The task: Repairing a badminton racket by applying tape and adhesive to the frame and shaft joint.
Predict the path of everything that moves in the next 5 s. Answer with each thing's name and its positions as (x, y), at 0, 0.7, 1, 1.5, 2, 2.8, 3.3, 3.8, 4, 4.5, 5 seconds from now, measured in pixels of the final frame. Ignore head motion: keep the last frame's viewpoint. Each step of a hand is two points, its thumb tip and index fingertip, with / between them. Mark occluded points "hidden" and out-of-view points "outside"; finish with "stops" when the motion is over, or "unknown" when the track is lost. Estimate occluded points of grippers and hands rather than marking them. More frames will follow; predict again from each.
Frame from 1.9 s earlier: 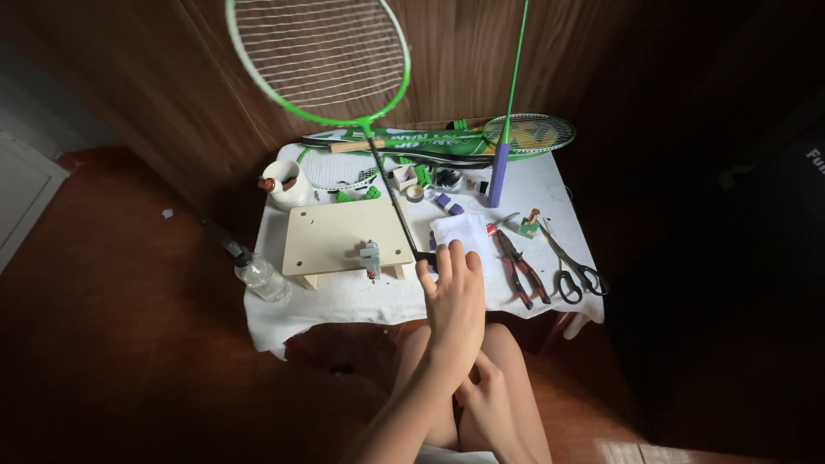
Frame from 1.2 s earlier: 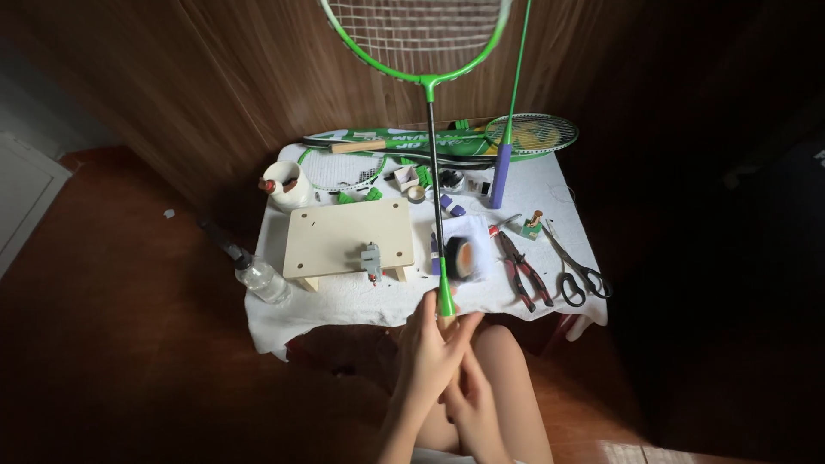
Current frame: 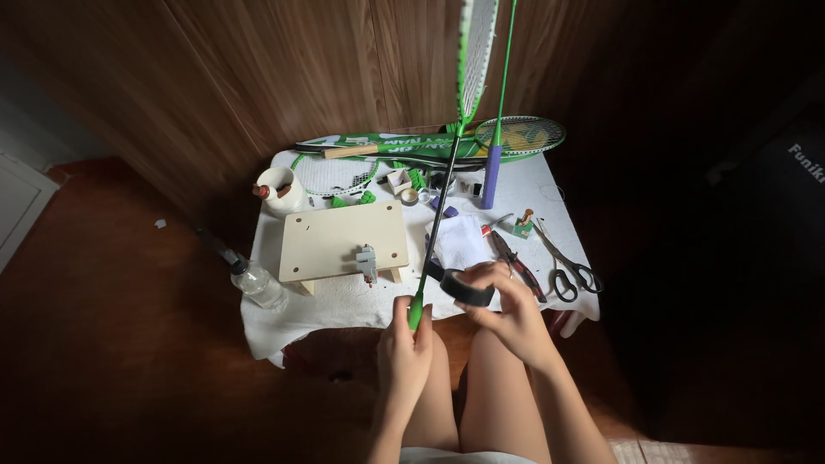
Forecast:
green and white badminton racket with black shaft and wooden handle: (446, 187) (443, 185) (446, 176) (438, 176) (430, 173) (431, 183) (427, 188) (445, 182) (451, 181) (462, 181) (460, 182)
roll of black tape: (467, 287) (480, 294) (486, 288) (479, 263) (473, 269) (472, 281) (478, 291) (491, 292) (489, 291) (484, 288) (463, 293)
left hand: (428, 310)/(415, 310) (426, 308)/(414, 298) (428, 304)/(415, 300) (430, 293)/(440, 294) (418, 285)/(438, 291) (432, 285)/(449, 296) (431, 288)/(429, 307) (450, 298)/(439, 303) (448, 298)/(444, 303) (441, 298)/(457, 309) (436, 288)/(460, 304)
right hand: (460, 313)/(468, 299) (473, 310)/(475, 293) (480, 305)/(485, 290) (476, 275)/(479, 266) (472, 288)/(475, 273) (472, 301)/(475, 280) (481, 307)/(485, 289) (492, 310)/(489, 288) (490, 310)/(490, 288) (486, 306)/(487, 285) (458, 319)/(458, 281)

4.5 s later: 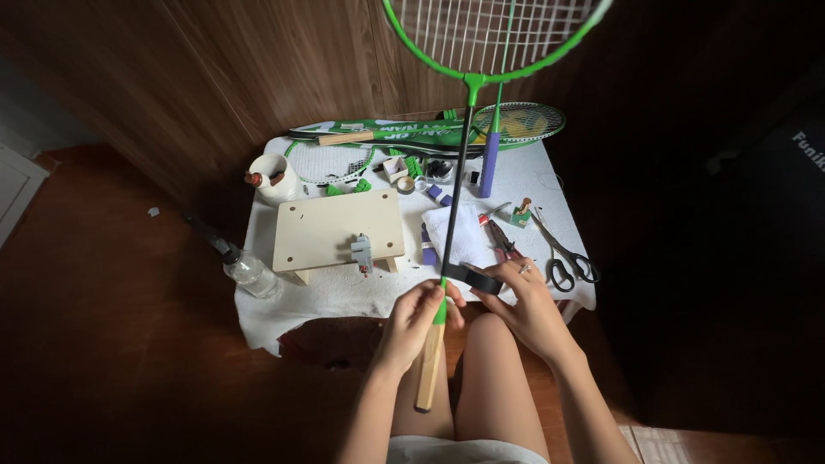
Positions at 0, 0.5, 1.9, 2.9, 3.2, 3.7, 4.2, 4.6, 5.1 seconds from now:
green and white badminton racket with black shaft and wooden handle: (460, 170) (458, 172) (470, 176) (427, 151) (430, 149) (430, 148) (454, 149) (474, 142) (468, 142)
roll of black tape: (482, 280) (461, 284) (447, 250) (453, 260) (455, 264) (457, 259) (464, 264) (465, 257) (467, 257)
left hand: (438, 290)/(455, 300) (434, 280)/(458, 296) (422, 302)/(412, 290) (431, 309)/(422, 294) (436, 312)/(442, 301) (444, 307)/(430, 282) (432, 302)/(451, 286) (441, 302)/(434, 280) (436, 295)/(440, 288)
right hand: (484, 298)/(485, 277) (456, 311)/(456, 273) (471, 314)/(468, 295) (462, 285)/(460, 263) (465, 288)/(463, 268) (466, 282)/(465, 260) (472, 286)/(470, 264) (475, 279)/(472, 257) (476, 279)/(474, 255)

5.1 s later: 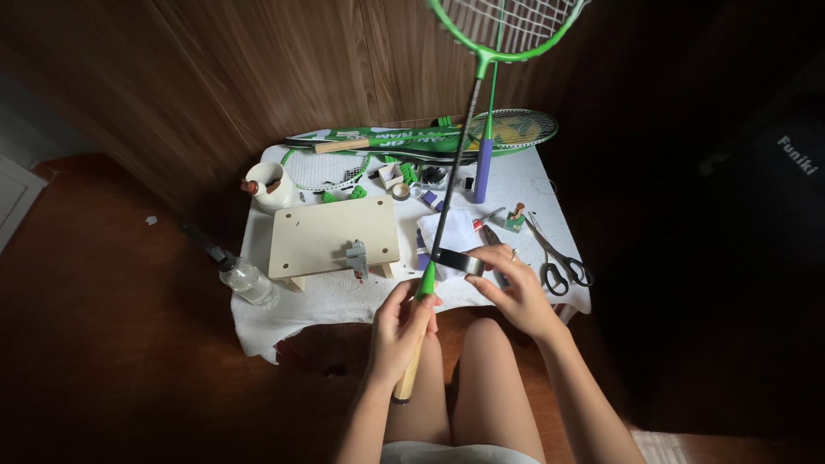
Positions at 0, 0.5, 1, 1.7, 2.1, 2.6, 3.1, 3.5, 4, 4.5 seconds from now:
green and white badminton racket with black shaft and wooden handle: (462, 148) (469, 153) (433, 162) (478, 158) (462, 154) (455, 162) (484, 180) (460, 194) (363, 237) (391, 198)
roll of black tape: (462, 262) (468, 269) (457, 271) (461, 265) (465, 263) (456, 273) (442, 273) (443, 285) (422, 308) (422, 308)
left hand: (431, 300)/(435, 292) (422, 305)/(454, 316) (432, 298)/(446, 303) (441, 307)/(456, 305) (423, 297)/(457, 284) (447, 308)/(431, 323) (464, 322)/(439, 335) (483, 308)/(469, 333) (476, 298)/(463, 321) (480, 329)/(460, 325)
right hand: (470, 284)/(468, 259) (478, 286)/(469, 257) (467, 290)/(458, 259) (473, 285)/(464, 258) (481, 286)/(464, 254) (474, 291)/(454, 262) (467, 283)/(448, 266) (465, 300)/(444, 274) (515, 356)/(500, 309) (552, 332)/(556, 284)

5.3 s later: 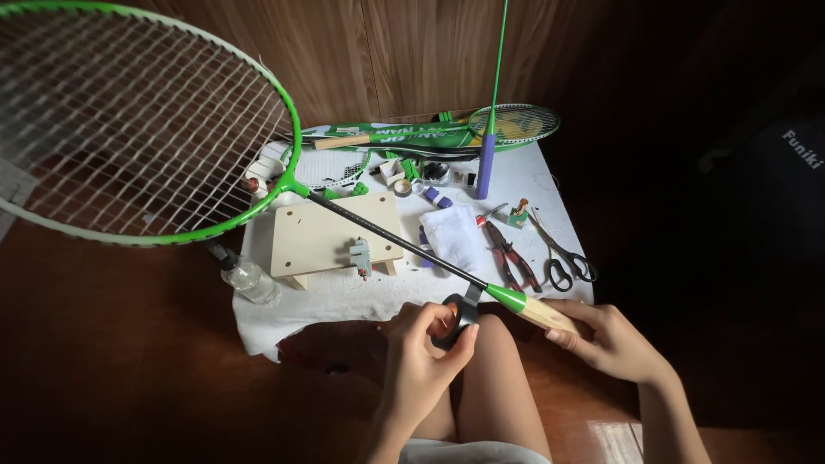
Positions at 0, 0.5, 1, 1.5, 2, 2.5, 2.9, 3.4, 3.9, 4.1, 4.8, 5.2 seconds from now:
green and white badminton racket with black shaft and wooden handle: (371, 227) (370, 233) (342, 302) (339, 343) (317, 371) (324, 359) (336, 354) (347, 327) (347, 296) (345, 277) (330, 219) (330, 204)
roll of black tape: (451, 322) (453, 328) (467, 313) (481, 316) (463, 306) (460, 298) (463, 308) (451, 360) (450, 326) (443, 199) stops
black-handled scissors: (558, 251) (558, 251) (558, 251) (558, 251) (558, 251) (558, 251) (558, 251) (558, 251) (558, 251) (558, 251) (558, 249) (581, 253)
left hand: (474, 330)/(451, 322) (457, 334)/(444, 331) (473, 330)/(470, 296) (470, 343)/(481, 329) (468, 332)/(475, 329) (464, 322)/(473, 325) (465, 322)/(475, 325) (468, 345)/(466, 332) (436, 312)/(448, 296) (431, 282)/(442, 275) (388, 178)/(393, 170) (392, 172)/(397, 165)
right hand: (546, 337)/(544, 299) (549, 338)/(546, 298) (572, 341)/(566, 304) (573, 342)/(554, 311) (571, 349)/(553, 320) (576, 355)/(551, 325) (578, 346)/(558, 318) (562, 344)/(548, 311) (541, 349)/(534, 304) (544, 304)/(546, 270) (559, 267)/(585, 263) (582, 278)/(604, 269)

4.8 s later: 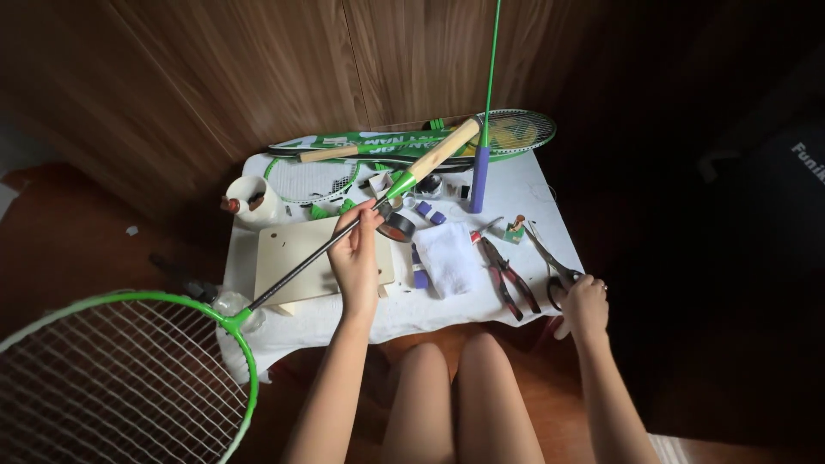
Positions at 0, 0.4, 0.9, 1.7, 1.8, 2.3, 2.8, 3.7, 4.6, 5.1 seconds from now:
green and white badminton racket with black shaft and wooden handle: (305, 263) (307, 244) (332, 221) (337, 218) (338, 215) (319, 206) (312, 245) (371, 200) (400, 202) (404, 205)
black-handled scissors: (554, 267) (579, 272) (506, 238) (492, 233) (492, 231) (535, 250) (564, 275) (567, 305) stops
left hand: (367, 215)/(373, 204) (373, 205)/(378, 196) (400, 211)/(411, 209) (407, 213)/(417, 212) (407, 211)/(417, 210) (394, 199)/(408, 197) (407, 245)/(423, 244) (383, 285)/(431, 272) (439, 335)/(448, 326) (455, 362)/(447, 328)
right hand: (557, 287)/(584, 281) (582, 301)/(604, 290) (527, 262)/(536, 233) (508, 251)/(514, 222) (510, 250)/(515, 222) (534, 264)/(550, 250) (561, 291)/(581, 282) (467, 399)/(453, 412) (474, 410)/(456, 433) (457, 412)/(450, 420)

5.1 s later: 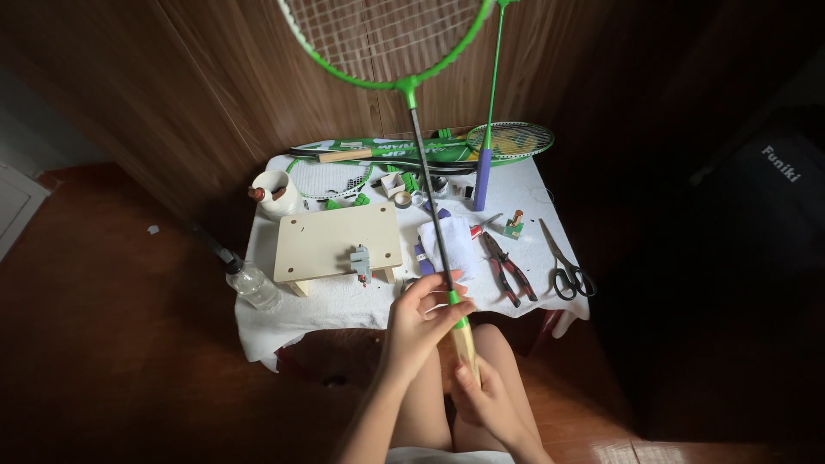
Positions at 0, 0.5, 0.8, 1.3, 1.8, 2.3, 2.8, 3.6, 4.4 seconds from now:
green and white badminton racket with black shaft and wooden handle: (427, 178) (420, 181) (403, 196) (404, 205) (423, 206) (423, 206) (406, 235) (394, 285) (376, 238)
left hand: (466, 305)/(461, 279) (458, 282)/(457, 270) (429, 303)/(443, 294) (431, 294)/(446, 306) (443, 298)/(455, 302) (440, 302)/(448, 298) (401, 281)/(424, 277) (360, 239)/(392, 247) (377, 381)/(378, 370)
right hand: (462, 368)/(455, 378) (453, 362)/(449, 366) (458, 382)/(447, 395) (447, 380)/(441, 390) (444, 386)/(449, 361) (471, 383)/(435, 373) (469, 385)/(442, 384) (446, 411)/(451, 391) (416, 346)/(427, 336)

